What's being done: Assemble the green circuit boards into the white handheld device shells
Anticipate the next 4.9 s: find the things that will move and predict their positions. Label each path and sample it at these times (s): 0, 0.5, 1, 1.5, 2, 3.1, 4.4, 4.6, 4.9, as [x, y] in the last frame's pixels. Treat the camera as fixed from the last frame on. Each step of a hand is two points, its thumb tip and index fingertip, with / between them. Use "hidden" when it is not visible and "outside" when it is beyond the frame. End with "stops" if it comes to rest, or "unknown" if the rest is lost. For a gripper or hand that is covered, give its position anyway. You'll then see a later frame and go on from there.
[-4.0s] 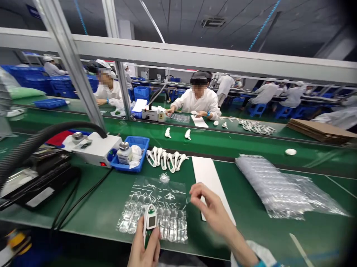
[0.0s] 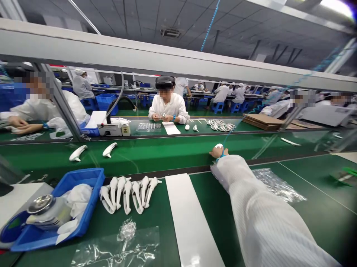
white front cover with buttons: [218, 147] [196, 152] outside outside outside outside hidden hidden hidden
right hand: [209, 151]/[212, 148] [196, 149]/[195, 146] outside outside outside outside unknown

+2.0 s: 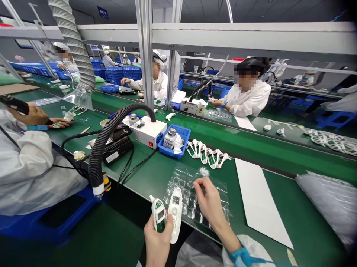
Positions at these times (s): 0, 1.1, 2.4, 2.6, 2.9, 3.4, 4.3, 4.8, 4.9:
white device shell with green circuit board: [160, 217] [165, 222] [153, 224] [145, 223] [101, 219] [93, 227] [93, 223] [100, 241] [102, 242]
white front cover with buttons: [175, 214] [181, 217] [170, 221] [162, 216] [140, 212] [107, 216] [105, 212] [116, 229] [122, 233]
left hand: [172, 213]/[169, 214] [178, 217]/[176, 218] [168, 220]/[166, 221] [153, 218]/[155, 215] [93, 209]/[111, 208] [83, 217]/[101, 219] [85, 211]/[103, 215] [92, 226]/[109, 230] [94, 228]/[114, 228]
right hand: [196, 184]/[195, 189] [184, 202]/[191, 206] [171, 208]/[177, 205] [159, 210]/[160, 215] [139, 201]/[136, 206] [106, 202]/[103, 219] [106, 199]/[105, 213] [119, 214]/[109, 233] [125, 221]/[116, 237]

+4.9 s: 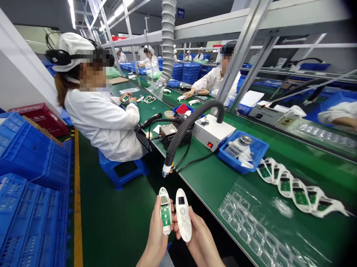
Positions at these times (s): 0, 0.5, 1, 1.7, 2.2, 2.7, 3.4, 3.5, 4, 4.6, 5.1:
white device shell with green circuit board: [165, 211] [186, 226] [192, 226] [244, 240] hidden hidden hidden hidden hidden hidden hidden
white front cover with buttons: [183, 215] [201, 232] [204, 234] [212, 231] outside outside outside outside outside outside outside
left hand: [161, 196]/[174, 206] [173, 202]/[185, 210] [176, 202]/[187, 206] [215, 227]/[211, 214] outside/[260, 266] unknown
right hand: [187, 207]/[177, 215] [208, 227]/[192, 227] [213, 229]/[195, 228] [211, 248]/[205, 223] outside/[260, 249] outside outside outside outside outside outside

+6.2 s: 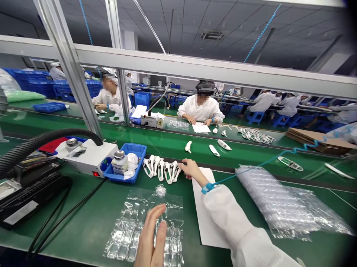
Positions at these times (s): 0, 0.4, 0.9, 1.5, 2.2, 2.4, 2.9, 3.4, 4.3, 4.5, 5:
white device shell with green circuit board: [178, 172] [182, 178] [166, 219] [144, 214] [126, 230] [120, 235] [105, 248] outside outside outside outside
white front cover with buttons: [214, 151] [214, 151] [214, 151] [214, 151] [190, 146] [184, 146] [145, 212] outside outside outside outside
clear plastic screen lens: hidden hidden hidden hidden hidden hidden hidden [135, 211] [104, 246] [107, 245] [109, 244]
left hand: [164, 218]/[168, 208] [167, 210]/[169, 203] [170, 215]/[172, 204] [150, 215]/[153, 222] unknown
right hand: [181, 161]/[182, 162] [182, 169]/[182, 166] [172, 204]/[169, 204] [164, 199]/[165, 203] [191, 148]/[194, 147] [189, 148]/[191, 147] [156, 184]/[154, 184] [138, 208]/[138, 213] [112, 241]/[112, 252] [116, 238]/[115, 248] [110, 247]/[119, 247]

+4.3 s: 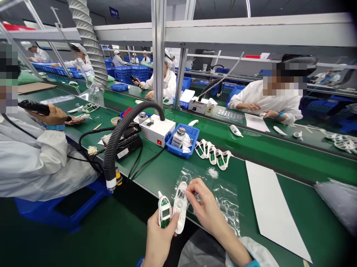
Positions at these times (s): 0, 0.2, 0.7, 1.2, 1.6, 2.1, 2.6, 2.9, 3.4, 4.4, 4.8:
white device shell with green circuit board: [165, 212] [166, 213] [166, 214] [120, 214] [92, 219] [102, 218] [109, 226] [111, 206] [113, 215] [136, 236] [165, 228]
white front cover with buttons: [180, 207] [182, 208] [182, 208] [160, 206] [90, 215] [99, 213] [114, 223] [145, 228] [148, 227] [158, 248] [173, 237]
left hand: [180, 211]/[177, 216] [182, 212]/[178, 216] [180, 213]/[176, 217] [124, 204]/[134, 203] [86, 205]/[105, 207] [94, 205]/[112, 209] [101, 212]/[118, 214] [105, 194]/[119, 200] [107, 202]/[121, 203] [138, 221]/[145, 216] [172, 227]/[170, 213]
right hand: [189, 191]/[189, 198] [190, 190]/[189, 196] [185, 194]/[191, 197] [157, 199]/[158, 197] [110, 193]/[108, 207] [116, 194]/[114, 206] [131, 202]/[123, 221] [155, 208]/[147, 220] [159, 213]/[149, 220] [169, 237]/[156, 232] [172, 246]/[167, 223]

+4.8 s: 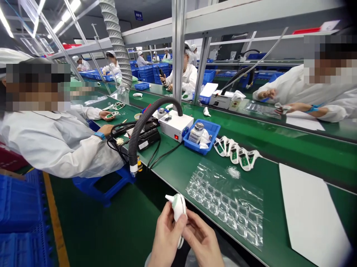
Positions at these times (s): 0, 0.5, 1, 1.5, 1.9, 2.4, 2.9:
white device shell with green circuit board: [178, 213] [226, 239] [288, 253] [287, 218] [295, 231] [296, 239] [296, 241]
white front cover with buttons: [184, 218] [234, 246] [263, 245] [292, 244] [315, 242] [314, 251] [314, 252]
left hand: [184, 213]/[183, 201] [233, 245]/[232, 237] [305, 254]/[295, 251] [321, 228]/[311, 233] [309, 214]/[327, 245] [302, 216]/[324, 255] [306, 220]/[325, 255]
right hand: [184, 229]/[180, 210] [245, 247]/[229, 222] [321, 250]/[298, 235] [304, 211]/[305, 214] [355, 223]/outside [328, 233]/[329, 242] [325, 232]/[324, 240]

